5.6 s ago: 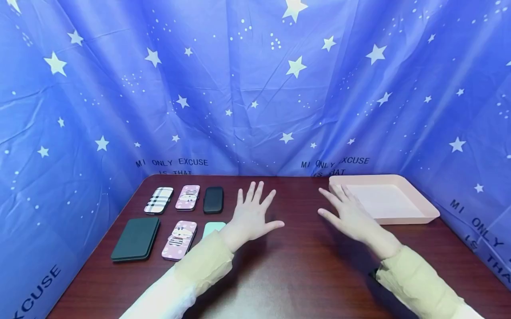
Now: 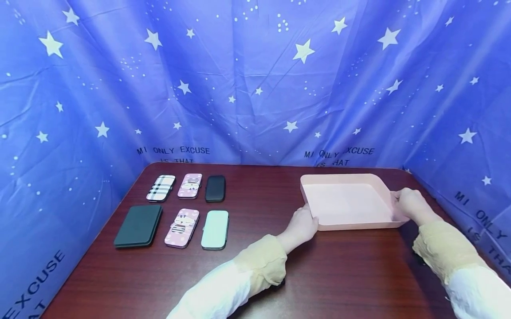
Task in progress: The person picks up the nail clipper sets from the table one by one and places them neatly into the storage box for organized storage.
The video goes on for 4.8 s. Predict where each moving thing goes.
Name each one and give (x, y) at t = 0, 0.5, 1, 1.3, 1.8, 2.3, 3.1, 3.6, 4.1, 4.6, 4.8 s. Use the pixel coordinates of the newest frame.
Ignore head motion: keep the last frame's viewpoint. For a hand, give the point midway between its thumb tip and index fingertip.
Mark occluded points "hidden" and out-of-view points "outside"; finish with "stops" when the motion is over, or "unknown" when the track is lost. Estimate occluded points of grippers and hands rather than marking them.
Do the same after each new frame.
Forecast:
pink plastic tray: (352, 201) (344, 204) (332, 207) (325, 209) (316, 211) (306, 210) (293, 211) stops
left hand: (321, 213) (310, 216) (297, 217) (290, 218) (279, 220) (266, 217) (251, 214) (251, 217) (248, 211) (234, 224) (231, 225)
right hand: (403, 202) (400, 210) (389, 213) (383, 214) (375, 216) (364, 214) (347, 217) (335, 200) (335, 202) (339, 201) (339, 201)

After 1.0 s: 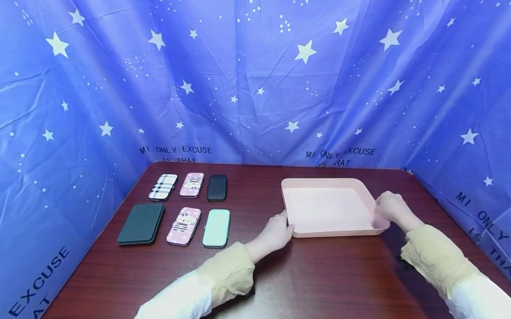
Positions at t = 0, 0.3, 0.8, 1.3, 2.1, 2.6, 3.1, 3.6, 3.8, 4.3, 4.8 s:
pink plastic tray: (333, 207) (326, 209) (317, 210) (307, 210) (294, 211) stops
left hand: (298, 217) (291, 217) (280, 220) (268, 217) (252, 213) (252, 216) (249, 210) (235, 223) (232, 224) (227, 222) (227, 224)
right hand: (390, 213) (384, 214) (376, 216) (365, 214) (348, 217) (337, 200) (336, 202) (340, 201) stops

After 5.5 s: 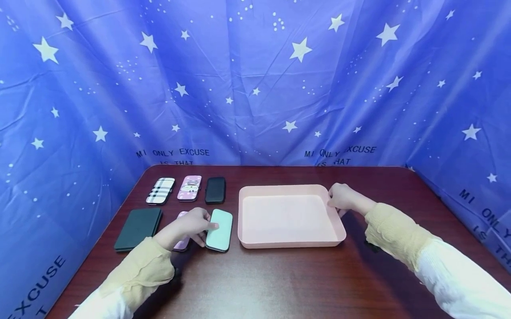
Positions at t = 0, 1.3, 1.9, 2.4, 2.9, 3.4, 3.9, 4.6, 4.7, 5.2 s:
mint green nail clipper case: (220, 230) (230, 187) (259, 174) (283, 173) (300, 179) (306, 193) (311, 205) (318, 212) stops
left hand: (221, 228) (230, 183) (259, 170) (284, 170) (303, 177) (309, 191) (317, 204) (322, 210) stops

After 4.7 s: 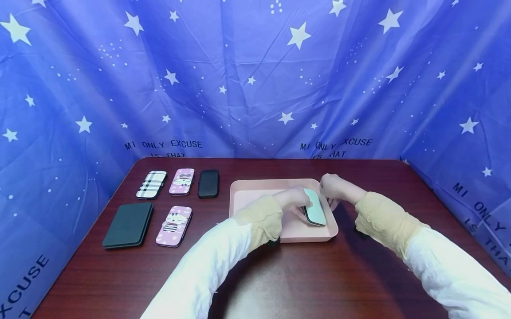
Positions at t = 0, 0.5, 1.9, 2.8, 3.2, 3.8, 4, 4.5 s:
left hand: (319, 206) (318, 207) (314, 205) (322, 186) (318, 198) (282, 213) (268, 213) (231, 204)

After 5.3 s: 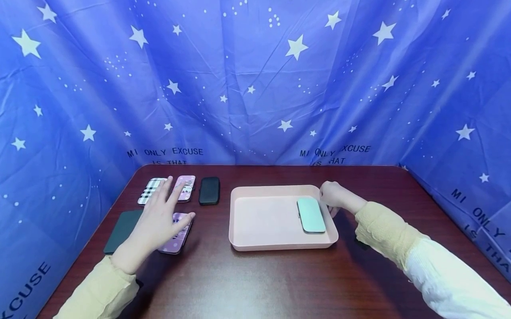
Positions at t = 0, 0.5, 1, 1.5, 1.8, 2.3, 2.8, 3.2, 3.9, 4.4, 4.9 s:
pink cartoon nail clipper case: (176, 234) (176, 234) (176, 234) (175, 233) (176, 233) (176, 233) (175, 232) (174, 232) (175, 229) (178, 223) (186, 208)
left hand: (194, 198) (185, 203) (183, 215) (184, 221) (185, 221) (185, 220) (179, 219) (178, 215) (180, 216) (182, 211) (189, 194)

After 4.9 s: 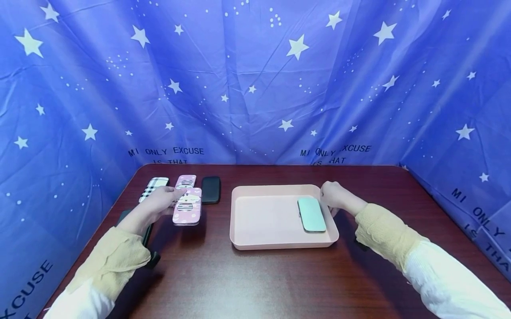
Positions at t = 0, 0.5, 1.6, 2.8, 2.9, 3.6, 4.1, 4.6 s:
pink cartoon nail clipper case: (188, 206) (201, 194) (232, 176) (262, 175) (264, 177) (280, 192) (285, 202) (285, 210)
left hand: (190, 193) (203, 181) (234, 162) (262, 163) (264, 165) (280, 181) (288, 192) (287, 199)

